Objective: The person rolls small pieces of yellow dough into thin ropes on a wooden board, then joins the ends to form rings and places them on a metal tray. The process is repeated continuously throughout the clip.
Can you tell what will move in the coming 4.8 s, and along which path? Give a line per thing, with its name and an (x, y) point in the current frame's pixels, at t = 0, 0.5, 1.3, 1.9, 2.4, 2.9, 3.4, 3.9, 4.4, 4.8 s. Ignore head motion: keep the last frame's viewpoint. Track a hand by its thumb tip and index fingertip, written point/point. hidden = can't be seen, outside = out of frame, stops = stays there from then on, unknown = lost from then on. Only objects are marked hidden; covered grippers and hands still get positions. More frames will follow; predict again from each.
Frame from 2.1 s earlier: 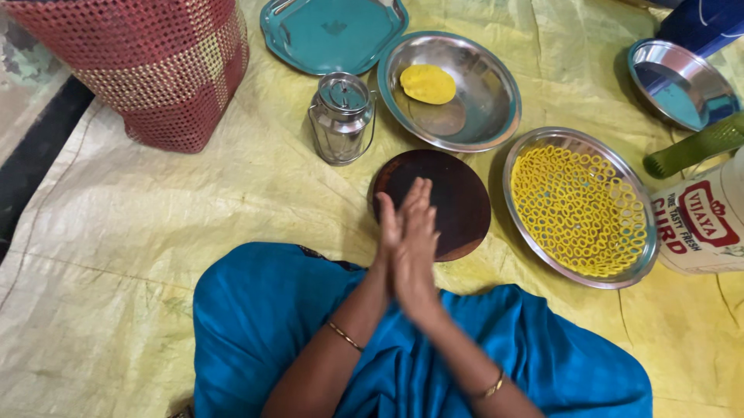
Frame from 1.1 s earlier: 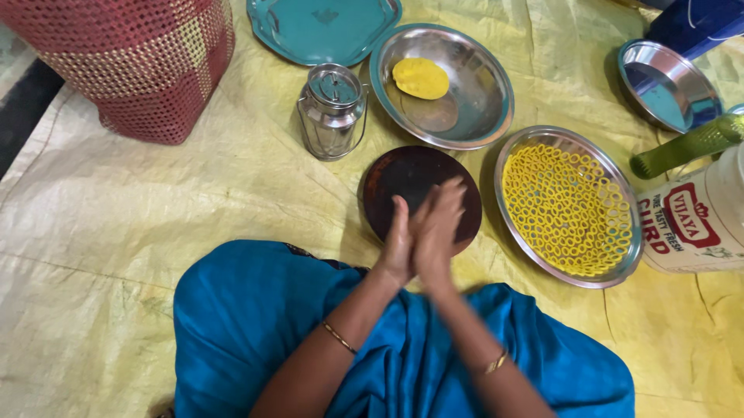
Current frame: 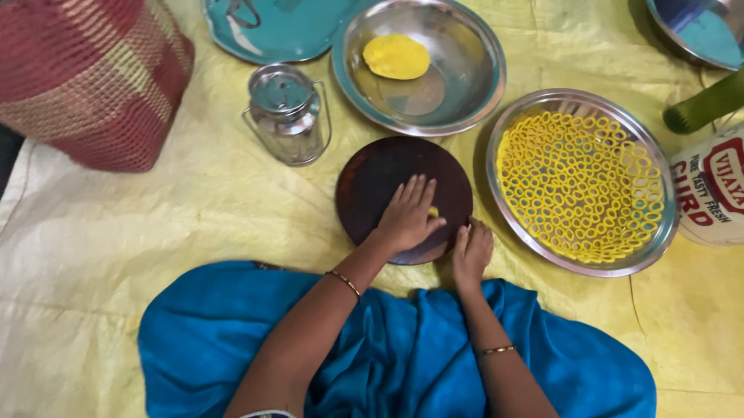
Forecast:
yellow dough rope: (432, 211) (422, 204) (405, 193) (423, 217) (414, 218) (404, 226) (418, 209) (403, 238) (405, 204) (403, 226)
left hand: (441, 212)/(429, 176) (468, 200)/(458, 159) (467, 188)/(456, 142) (443, 195)/(430, 155) (460, 150)/(446, 119) (453, 255)/(447, 207) (465, 193)/(446, 152) (453, 278)/(448, 230) (465, 193)/(450, 153) (459, 254)/(455, 209)
right hand: (462, 230)/(471, 219) (470, 225)/(472, 221) (474, 228)/(481, 224) (471, 230)/(478, 225) (467, 229)/(477, 223) (472, 230)/(480, 224) (471, 233)/(480, 227) (474, 234)/(480, 228) (478, 236)/(480, 232) (481, 236)/(482, 232)

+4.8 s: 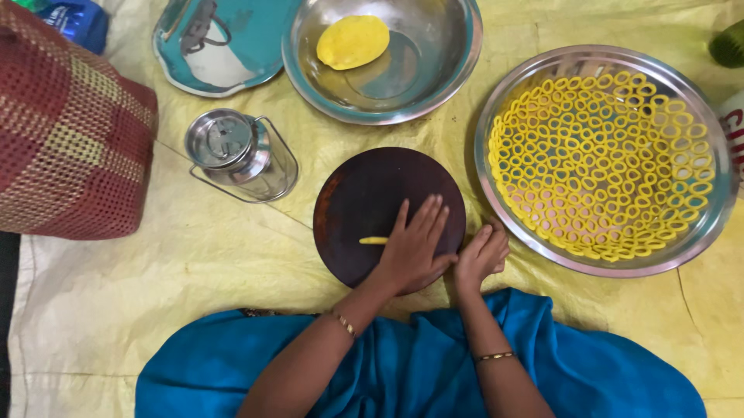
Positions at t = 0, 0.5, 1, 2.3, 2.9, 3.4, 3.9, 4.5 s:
yellow dough rope: (386, 240) (385, 227) (383, 231) (388, 259) (388, 211) (386, 259) (385, 227) (382, 251)
left hand: (455, 260)/(442, 209) (454, 226)/(436, 175) (451, 242)/(437, 191) (432, 296)/(430, 244) (420, 183)/(397, 139) (417, 295)/(404, 241) (418, 215)/(397, 168) (414, 276)/(398, 222)

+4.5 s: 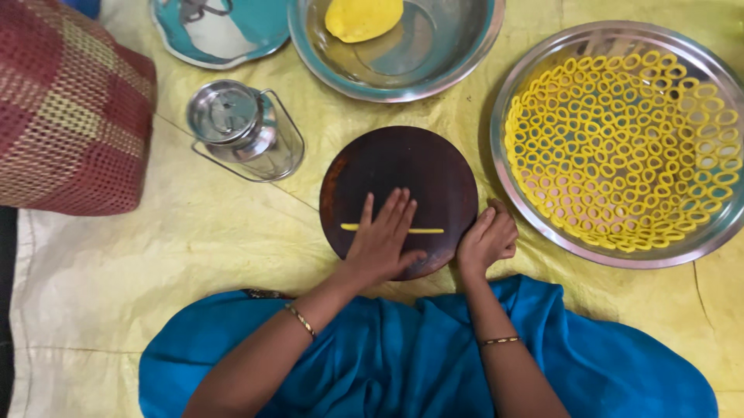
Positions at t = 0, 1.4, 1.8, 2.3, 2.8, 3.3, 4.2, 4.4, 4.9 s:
yellow dough rope: (392, 229) (388, 235) (390, 188) (392, 230) (395, 216) (397, 205) (398, 189) (396, 199) (397, 242)
left hand: (424, 255)/(408, 199) (463, 259)/(456, 203) (476, 168)/(461, 121) (468, 258)/(464, 206) (445, 217)/(417, 169) (447, 202)/(423, 152) (413, 161)/(386, 122) (418, 183)/(392, 139) (419, 281)/(401, 225)
right hand: (487, 211)/(492, 202) (512, 219)/(503, 209) (512, 218)/(497, 212) (508, 218)/(498, 210) (506, 218)/(500, 210) (505, 218)/(506, 210) stops

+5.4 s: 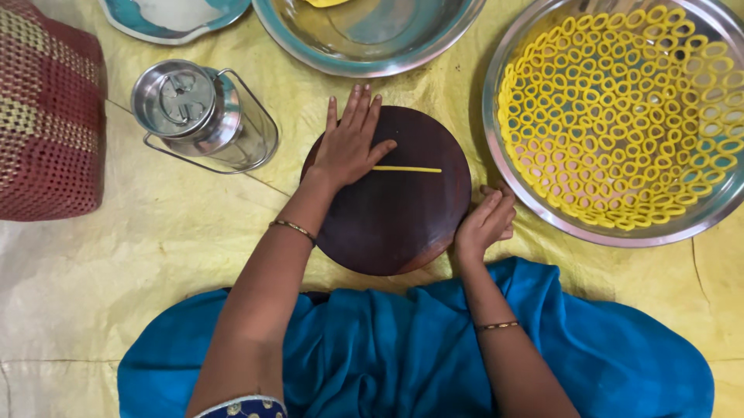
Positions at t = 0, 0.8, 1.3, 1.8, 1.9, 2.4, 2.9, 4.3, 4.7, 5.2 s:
yellow dough rope: (382, 168) (377, 203) (385, 185) (377, 214) (376, 210) (374, 185) (378, 216) (380, 186) (382, 199) (388, 227)
left hand: (396, 144)/(377, 94) (389, 218)/(365, 167) (387, 182)/(364, 130) (428, 241)/(412, 179) (435, 219)/(417, 158) (436, 177)/(416, 120) (461, 237)/(445, 177) (428, 166)/(401, 115) (436, 202)/(416, 145) (415, 273)/(387, 220)

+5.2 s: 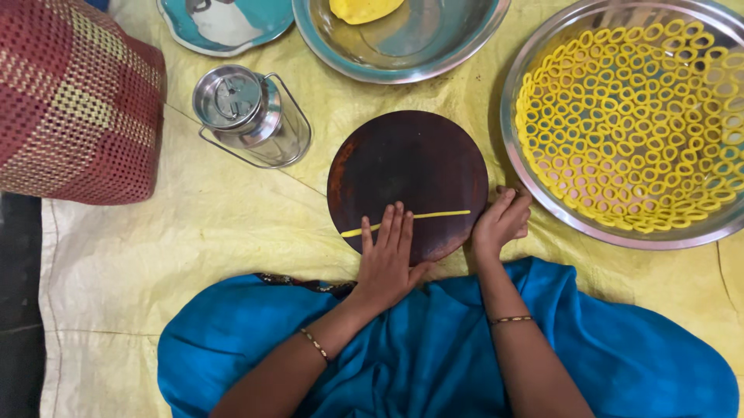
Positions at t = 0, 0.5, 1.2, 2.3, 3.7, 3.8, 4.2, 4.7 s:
yellow dough rope: (407, 218) (404, 158) (416, 217) (416, 199) (341, 195) (332, 193) (328, 191) (325, 184)
left hand: (432, 265)/(407, 211) (405, 152)/(381, 108) (425, 266)/(406, 211) (421, 244)/(402, 188) (399, 179)/(394, 159) (403, 182)/(399, 162) (424, 202)/(418, 193) (419, 189)/(416, 191)
right hand: (508, 191)/(516, 183) (509, 192)/(517, 184) (511, 192)/(519, 184) (516, 192)/(523, 183) (466, 195)/(464, 189) (466, 194)/(467, 188) (473, 185)/(478, 177) (473, 186)/(477, 181)

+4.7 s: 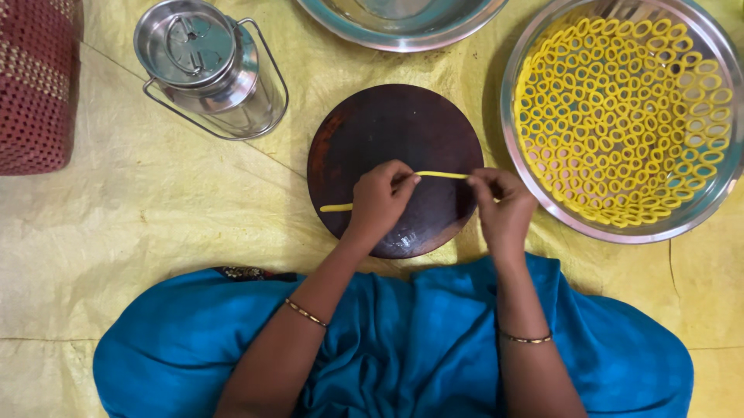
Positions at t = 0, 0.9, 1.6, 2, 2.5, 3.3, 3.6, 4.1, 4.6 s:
yellow dough rope: (398, 186) (394, 187) (384, 190) (383, 193) stops
small yellow dough ring: hidden hidden (422, 194) (430, 196) (443, 188) (433, 187) (436, 196) (423, 201) (416, 185)
left hand: (416, 178)/(411, 179) (438, 193)/(434, 188) (420, 186)/(423, 191) (426, 189)/(430, 193) (423, 188)/(420, 169) (432, 188)/(427, 183) (437, 196)/(435, 194) (434, 183)/(432, 194) (415, 172)/(417, 183)
right hand: (473, 178)/(477, 173) (449, 186)/(459, 171) (439, 191)/(434, 177) (434, 197)/(429, 183) (452, 185)/(449, 176) (452, 183)/(453, 161) (447, 185)/(449, 167) (466, 170)/(461, 160) (472, 186)/(470, 173)

